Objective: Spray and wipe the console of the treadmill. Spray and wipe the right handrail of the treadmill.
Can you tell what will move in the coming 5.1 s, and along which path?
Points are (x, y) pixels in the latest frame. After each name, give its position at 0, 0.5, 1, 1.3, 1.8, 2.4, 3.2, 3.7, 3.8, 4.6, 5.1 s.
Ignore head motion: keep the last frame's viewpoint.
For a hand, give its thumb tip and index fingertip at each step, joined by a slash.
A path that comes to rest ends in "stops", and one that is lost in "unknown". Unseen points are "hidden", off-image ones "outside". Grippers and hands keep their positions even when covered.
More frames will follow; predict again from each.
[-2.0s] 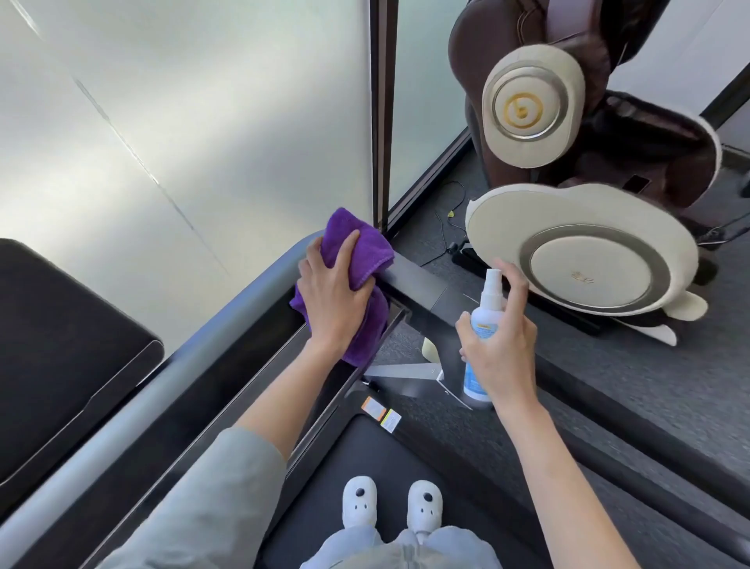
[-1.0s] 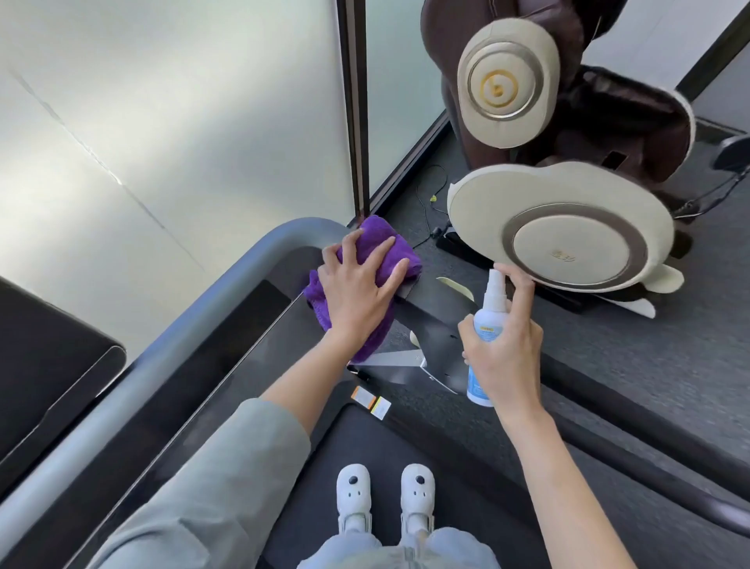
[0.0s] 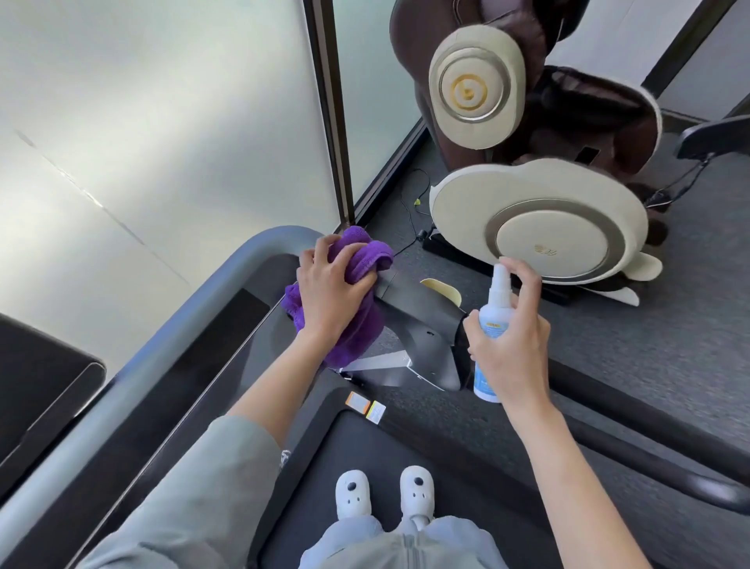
purple cleaning cloth: (349, 291) (397, 316) (374, 319) (318, 301) (316, 315) (345, 286) (465, 414) (499, 497) (490, 493) (566, 482) (640, 512)
white spray bottle with blue label: (493, 332) (511, 351) (512, 348) (511, 343) (480, 320) (518, 367) (656, 418) (617, 382) (613, 379) outside outside
left hand: (373, 268)/(363, 248) (424, 301)/(421, 275) (404, 302)/(402, 274) (338, 287)/(308, 263) (339, 304)/(314, 271) (395, 275)/(381, 257) (468, 366)/(450, 345) (494, 442)/(469, 417) (482, 438)/(458, 414) (554, 435)/(525, 416) (619, 483)/(589, 466)
right hand: (476, 315)/(496, 263) (491, 333)/(514, 281) (492, 329)/(515, 277) (489, 324)/(515, 271) (462, 305)/(483, 253) (500, 346)/(530, 294) (621, 404)/(626, 345) (599, 376)/(578, 331) (597, 372)/(577, 328) (714, 420)/(725, 388) outside

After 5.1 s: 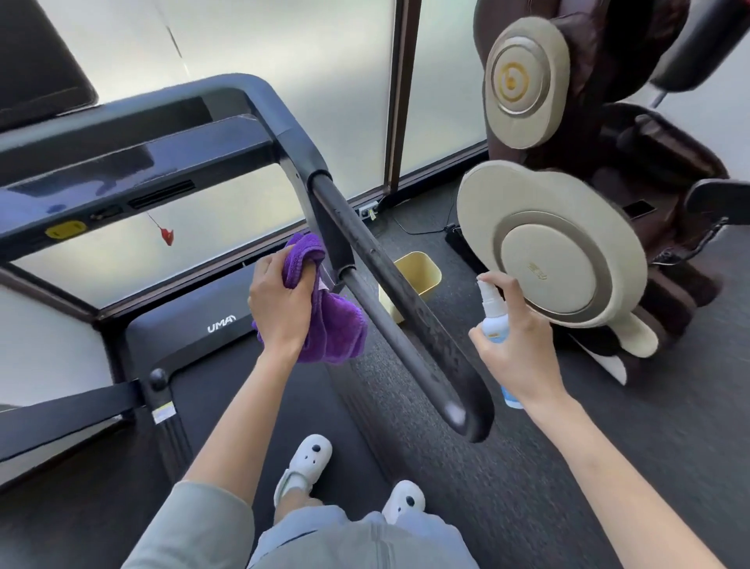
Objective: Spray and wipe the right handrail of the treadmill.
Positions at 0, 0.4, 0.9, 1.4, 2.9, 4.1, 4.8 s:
purple cleaning cloth: (322, 305) (321, 316) (333, 236) (376, 224) (385, 258) (340, 199) (352, 216)
white spray bottle with blue label: (500, 340) (483, 327) (484, 286) (488, 287) (477, 295) (440, 254) (439, 243)
left hand: (307, 262)/(302, 251) (299, 264)/(305, 262) (311, 165)/(317, 164) (358, 147)/(361, 143) (411, 266)/(384, 234) (364, 200)/(328, 169) (372, 219)/(336, 192)
right hand: (479, 329)/(482, 280) (461, 319)/(465, 269) (461, 274)/(468, 225) (467, 276)/(476, 228) (458, 283)/(468, 237) (422, 246)/(427, 198) (422, 241)/(422, 203)

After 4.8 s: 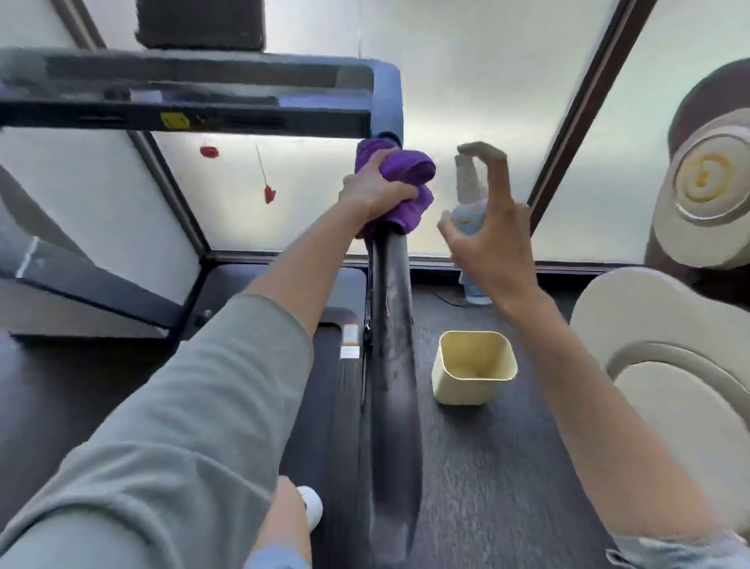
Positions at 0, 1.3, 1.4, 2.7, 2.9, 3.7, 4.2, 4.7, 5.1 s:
purple cleaning cloth: (396, 182) (401, 204) (400, 187) (401, 296) (406, 350) (400, 201) (399, 164) (403, 234) (412, 347)
white spray bottle with blue label: (471, 225) (481, 245) (482, 232) (522, 343) (526, 367) (487, 275) (475, 246) (532, 321) (564, 401)
left hand: (414, 190)/(392, 152) (412, 210)/(382, 155) (412, 195)/(383, 139) (421, 307)/(414, 301) (426, 364)/(419, 355) (418, 206)/(371, 153) (410, 179)/(372, 126) (425, 259)/(387, 207) (437, 376)/(391, 286)
right hand: (450, 214)/(463, 148) (457, 231)/(471, 173) (458, 221)/(474, 162) (485, 324)/(519, 255) (489, 348)/(522, 279) (458, 263)/(478, 205) (452, 236)/(476, 178) (495, 299)/(527, 238) (517, 373)/(561, 308)

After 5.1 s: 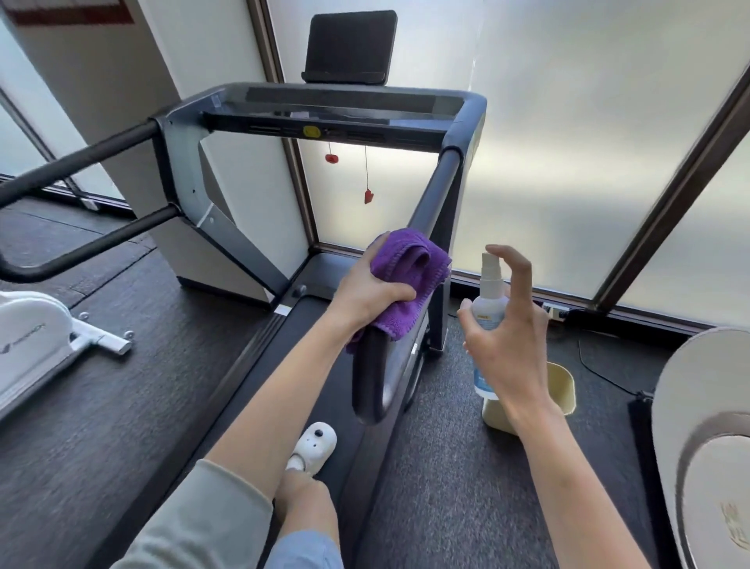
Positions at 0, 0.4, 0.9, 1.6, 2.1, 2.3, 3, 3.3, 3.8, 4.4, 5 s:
purple cleaning cloth: (407, 279) (375, 325) (276, 410) (304, 476) (363, 376) (368, 430) (359, 432) (365, 338) (367, 357) (363, 439) (425, 453)
white spray bottle with blue label: (490, 321) (481, 383) (441, 424) (435, 475) (472, 376) (464, 368) (475, 363) (475, 367) (479, 395) (481, 404) (488, 343)
left hand: (415, 296)/(404, 239) (380, 315)/(349, 277) (274, 397)/(268, 381) (302, 465)/(266, 425) (389, 365)/(327, 341) (366, 402)/(332, 395) (364, 411)/(311, 396) (402, 342)/(341, 309) (399, 352)/(330, 318) (378, 422)/(324, 406) (412, 429)/(367, 450)
right hand: (467, 302)/(490, 249) (452, 361)/(471, 309) (420, 409)/(422, 365) (409, 452)/(411, 403) (446, 367)/(441, 320) (440, 362)/(434, 316) (447, 353)/(449, 308) (445, 355)/(450, 310) (451, 382)/(456, 336) (454, 391)/(458, 346) (473, 349)/(452, 309)

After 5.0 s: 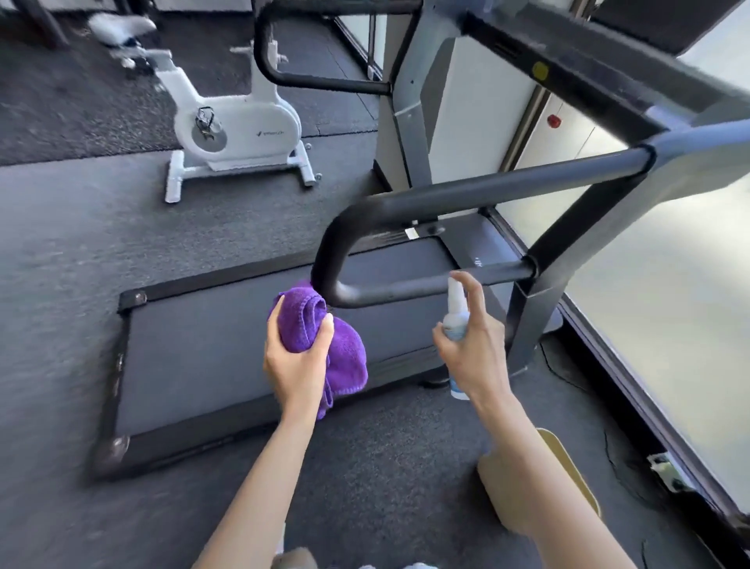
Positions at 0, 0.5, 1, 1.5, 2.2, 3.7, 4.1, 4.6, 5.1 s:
purple cleaning cloth: (323, 343) (355, 358) (369, 353) (428, 345) (455, 336) (415, 284) (407, 286) (439, 284) (480, 279)
white spray bottle with blue label: (457, 332) (439, 325) (471, 317) (515, 312) (548, 307) (530, 292) (527, 296) (538, 293) (567, 287)
left hand: (328, 317)/(291, 298) (362, 334)/(323, 314) (376, 333)/(332, 318) (436, 325)/(390, 312) (464, 318)/(417, 301) (426, 278)/(368, 260) (420, 267)/(382, 260) (461, 268)/(432, 265) (505, 280)/(474, 253)
right hand: (442, 326)/(451, 274) (427, 319)/(423, 275) (457, 316)/(454, 273) (498, 311)/(497, 271) (532, 307)/(533, 267) (514, 293)/(515, 251) (510, 296)/(513, 253) (520, 293)/(525, 250) (548, 285)/(556, 245)

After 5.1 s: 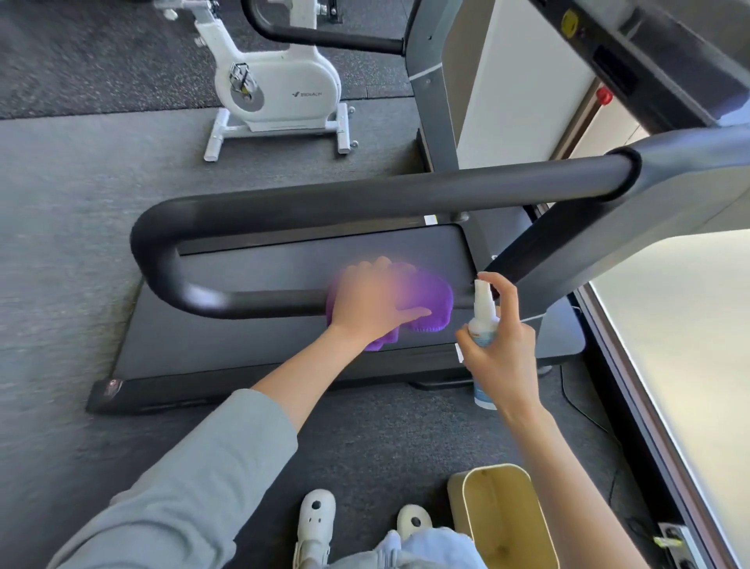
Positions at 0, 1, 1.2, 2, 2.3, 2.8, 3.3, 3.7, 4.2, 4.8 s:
purple cleaning cloth: (398, 303) (448, 300) (397, 301) (352, 302) (444, 297) (352, 302) (340, 300) (450, 296) (327, 301) (238, 314)
white spray bottle with blue label: (484, 339) (526, 357) (512, 354) (445, 342) (514, 356) (484, 338) (462, 343) (524, 368) (474, 356) (429, 352)
left hand: (426, 310)/(403, 269) (481, 310)/(463, 266) (423, 315)/(407, 269) (383, 312)/(361, 268) (478, 310)/(459, 263) (378, 320)/(361, 273) (361, 321)/(349, 275) (484, 313)/(471, 265) (349, 320)/(335, 278) (252, 312)/(216, 283)
right hand: (465, 330)/(479, 280) (507, 347)/(527, 298) (494, 343)/(513, 291) (432, 334)/(446, 282) (496, 345)/(518, 297) (468, 330)/(484, 276) (447, 333)/(464, 280) (503, 354)/(527, 304) (456, 346)/(472, 293) (409, 345)/(416, 289)

